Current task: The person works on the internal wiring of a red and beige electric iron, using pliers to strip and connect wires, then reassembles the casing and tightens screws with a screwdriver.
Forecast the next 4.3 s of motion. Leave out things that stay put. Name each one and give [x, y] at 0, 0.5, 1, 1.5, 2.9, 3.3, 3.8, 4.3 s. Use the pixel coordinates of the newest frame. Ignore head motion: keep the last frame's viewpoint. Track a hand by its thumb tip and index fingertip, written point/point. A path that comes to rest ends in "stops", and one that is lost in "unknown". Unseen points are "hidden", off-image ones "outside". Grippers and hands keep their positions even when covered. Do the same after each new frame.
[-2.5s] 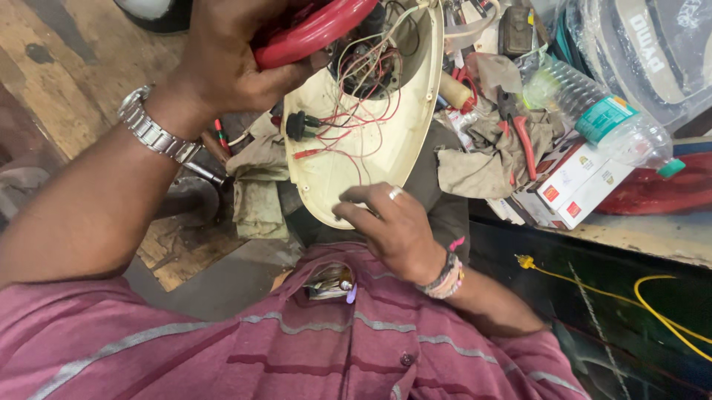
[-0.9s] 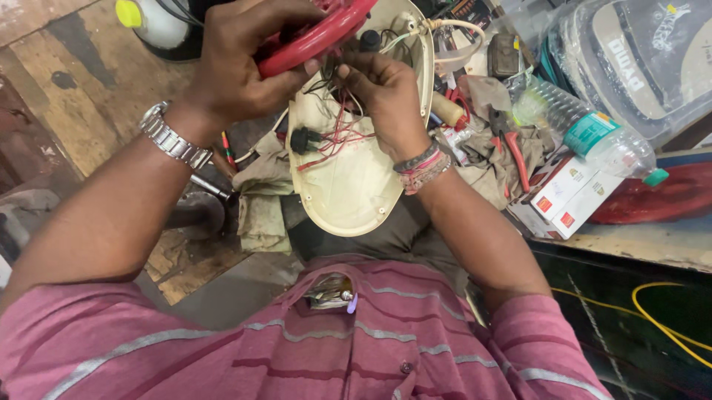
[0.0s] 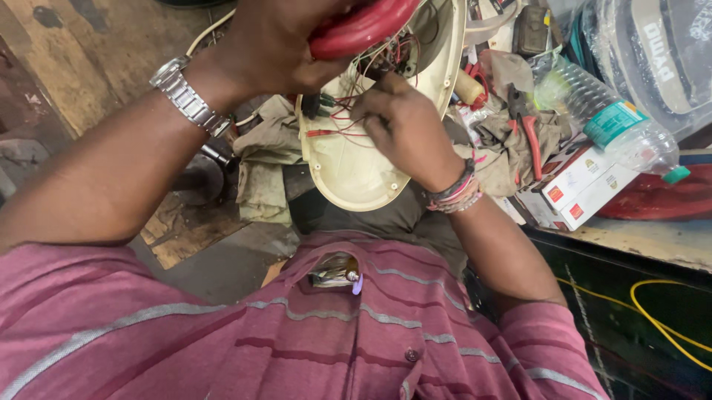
red plastic cover plate: [371, 26] [379, 37] [379, 33] [378, 34] [380, 32] [381, 32] [381, 31] [394, 27]
thin wires with connectors: [350, 109] [338, 116] [326, 123] [335, 118] [333, 125] [332, 125] [333, 127] [379, 114]
right hand: [370, 116]/[359, 109] [331, 124]/[341, 118] [333, 125]/[343, 116] [359, 133]/[367, 122] [339, 119]/[338, 110] [339, 118]/[335, 109] [342, 121]/[338, 113] [410, 116]/[423, 105]

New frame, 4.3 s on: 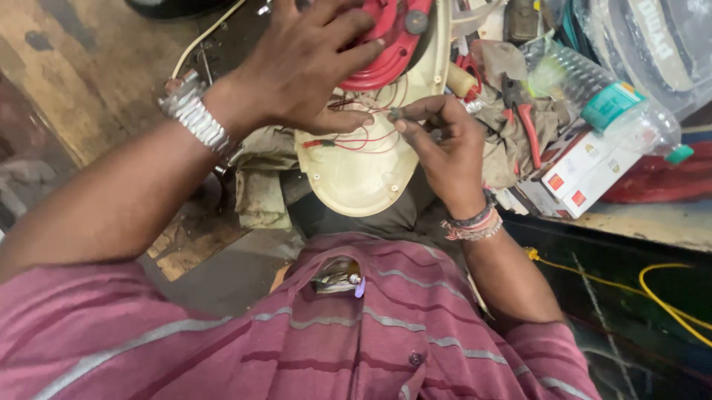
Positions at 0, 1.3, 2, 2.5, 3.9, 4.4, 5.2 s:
red plastic cover plate: [376, 39] [362, 16] [358, 17] [361, 19] [358, 18] [359, 18] [376, 48]
red-handled pliers: [520, 109] [533, 105] [472, 133] [449, 133] [526, 113] [513, 115] [513, 115]
thin wires with connectors: [367, 126] [380, 125] [373, 129] [371, 131] [371, 130] [363, 129] [333, 131]
left hand: [355, 115]/[371, 47] [377, 100]/[384, 90] [378, 103]/[387, 90] [378, 105]/[389, 92] [378, 104]/[387, 93] [366, 105]/[371, 83] [333, 91]/[358, 59]
right hand: [398, 124]/[410, 113] [536, 126]/[557, 133] [501, 173]/[488, 141] [485, 170]/[472, 136] [520, 143]/[533, 124] [381, 102]/[386, 77] [345, 138]/[341, 125]

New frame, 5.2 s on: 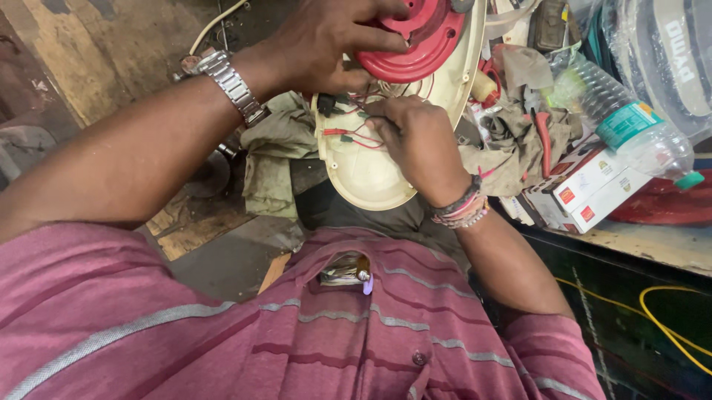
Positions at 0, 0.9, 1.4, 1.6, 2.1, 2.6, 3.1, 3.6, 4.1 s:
red plastic cover plate: [414, 36] [411, 32] [412, 31] [412, 28] [410, 31] [420, 24] [401, 2] outside [405, 2]
thin wires with connectors: [360, 118] [346, 118] [341, 119] [340, 119] [350, 118] [383, 118] [396, 111] [390, 119] [405, 122]
left hand: [363, 77]/[394, 46] [375, 69]/[400, 36] [377, 66]/[397, 30] [375, 65]/[397, 28] [369, 68]/[392, 31] [372, 70]/[401, 40] [381, 77]/[388, 51] [413, 100]/[425, 74] [417, 96]/[422, 82]
right hand: [371, 126]/[369, 113] [353, 119]/[358, 111] [349, 123]/[349, 114] [344, 120]/[341, 112] [349, 115]/[350, 105] [408, 119]/[412, 107] [428, 122]/[436, 108] [425, 95]/[444, 101] [535, 145]/[549, 135]

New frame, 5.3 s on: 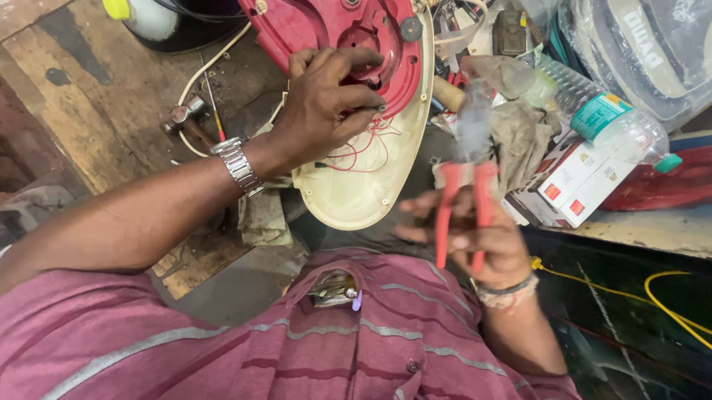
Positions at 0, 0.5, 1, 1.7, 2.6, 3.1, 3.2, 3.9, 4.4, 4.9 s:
red plastic cover plate: [343, 36] [336, 36] [339, 36] [338, 34] [337, 32] [334, 38] [339, 43] [361, 57] stops
red-handled pliers: [469, 178] [391, 188] [398, 186] [396, 187] [467, 150] [503, 132] stops
thin wires with connectors: [363, 142] [351, 150] [351, 151] [352, 150] [359, 139] [342, 145] [343, 147] [311, 149] [307, 151] [305, 153]
left hand: [371, 115]/[375, 105] [365, 117]/[377, 107] [367, 118]/[377, 109] [366, 118]/[378, 109] [367, 117]/[366, 103] [356, 122]/[358, 92] [351, 121]/[354, 89] [330, 96]/[354, 66] [326, 96]/[352, 63] [327, 88]/[354, 59]
right hand: [470, 248]/[451, 212] [421, 250]/[376, 210] [419, 240]/[400, 221] [414, 239]/[402, 225] [479, 123]/[486, 102] [379, 117]/[380, 103] [380, 123]/[379, 113] [318, 151]/[323, 140] [316, 151]/[321, 143] [312, 150]/[316, 144]

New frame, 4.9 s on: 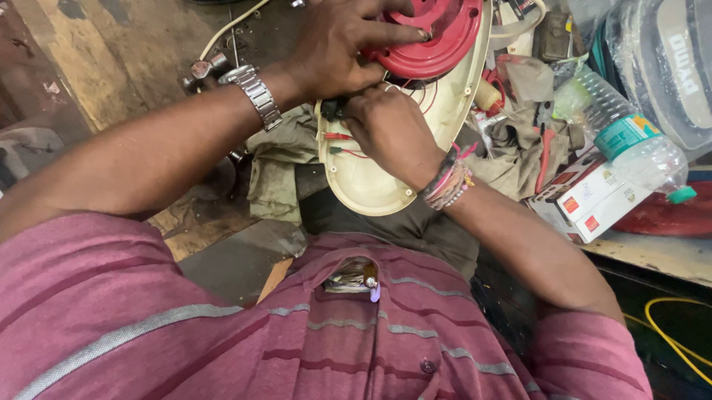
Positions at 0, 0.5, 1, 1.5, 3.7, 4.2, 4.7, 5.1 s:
red plastic cover plate: [425, 33] [427, 28] outside outside hidden outside [377, 1] outside
thin wires with connectors: [345, 129] [380, 108] [380, 108] [384, 109] [383, 105] [388, 101] [397, 103] [390, 99]
left hand: [379, 63]/[417, 37] [380, 56]/[416, 28] [389, 26]/outside [372, 6]/outside unknown
right hand: [351, 126]/[356, 121] [372, 152]/[366, 135] [412, 155]/[404, 140] [407, 69]/[396, 62] [408, 44]/[400, 31] [424, 46]/[408, 28] [433, 85]/[432, 70] [401, 44]/[394, 37]

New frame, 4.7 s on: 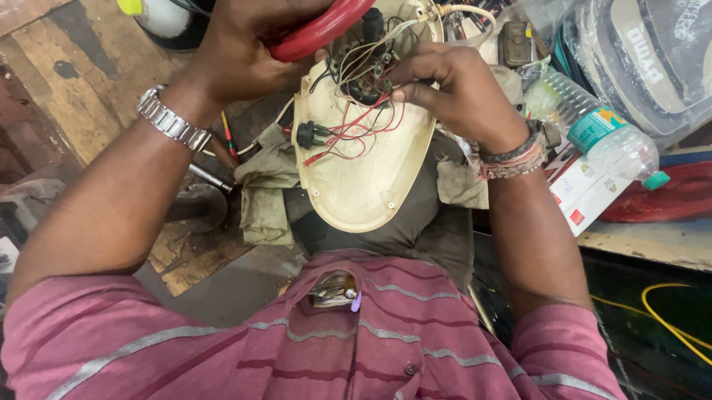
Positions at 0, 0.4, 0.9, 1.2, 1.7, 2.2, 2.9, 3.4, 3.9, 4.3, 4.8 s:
red plastic cover plate: [323, 27] [324, 10] [329, 25] [290, 16] [300, 30] [301, 31] [302, 34] [302, 38] [301, 38] [306, 42] [296, 77]
thin wires with connectors: [360, 118] [358, 113] [355, 114] [354, 116] [349, 119] [348, 118] [342, 118] [343, 122] [340, 121] [343, 122] [347, 126]
left hand: [317, 44]/[331, 6] [317, 38]/outside [292, 88]/outside [263, 85]/outside [252, 102]/[305, 8] [255, 104]/[307, 10] [252, 102]/[306, 11] [246, 108]/[306, 21] [245, 108]/[304, 17] [245, 111]/[315, 19] [286, 104]/[303, 65]
right hand: [392, 96]/[389, 82] [359, 62]/[353, 55] [357, 58]/[353, 57] [355, 55]/[349, 56] [345, 50]/[341, 54] [342, 50]/[335, 50] [342, 49]/[338, 51] [337, 52]/[329, 51] [342, 51]/[338, 45] [339, 52]/[332, 50] [327, 75]/[322, 68]

